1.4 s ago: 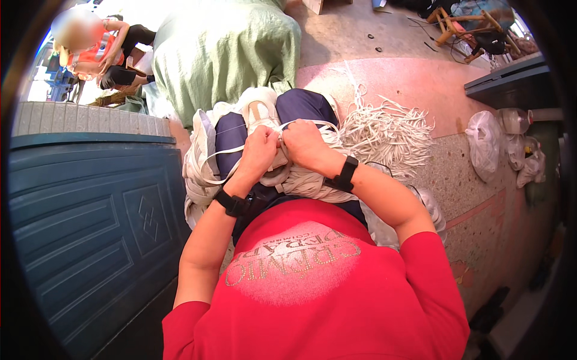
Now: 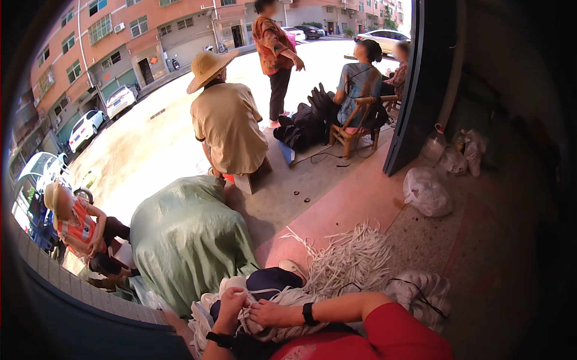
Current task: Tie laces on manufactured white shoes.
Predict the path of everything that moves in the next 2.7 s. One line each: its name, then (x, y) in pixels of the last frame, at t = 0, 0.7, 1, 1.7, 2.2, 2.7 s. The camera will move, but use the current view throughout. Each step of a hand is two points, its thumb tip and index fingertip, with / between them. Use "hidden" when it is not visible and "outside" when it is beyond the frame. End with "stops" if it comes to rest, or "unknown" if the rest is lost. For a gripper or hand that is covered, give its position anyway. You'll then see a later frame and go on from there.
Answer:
white sneaker: (243, 306) (235, 292) (237, 296) (251, 310) stops
white shoelace: (250, 301) hidden hidden (247, 310) stops
left hand: (245, 294)/(243, 290) (264, 296)/(262, 290) (267, 294)/(265, 289) (245, 319)/(241, 316) (240, 320)/(239, 320) (243, 329)/(245, 330)
right hand: (257, 321)/(255, 318) (239, 321)/(233, 319) (247, 328)/(249, 328) (258, 282)/(253, 274) (259, 326)/(265, 324) (252, 331)/(253, 327)

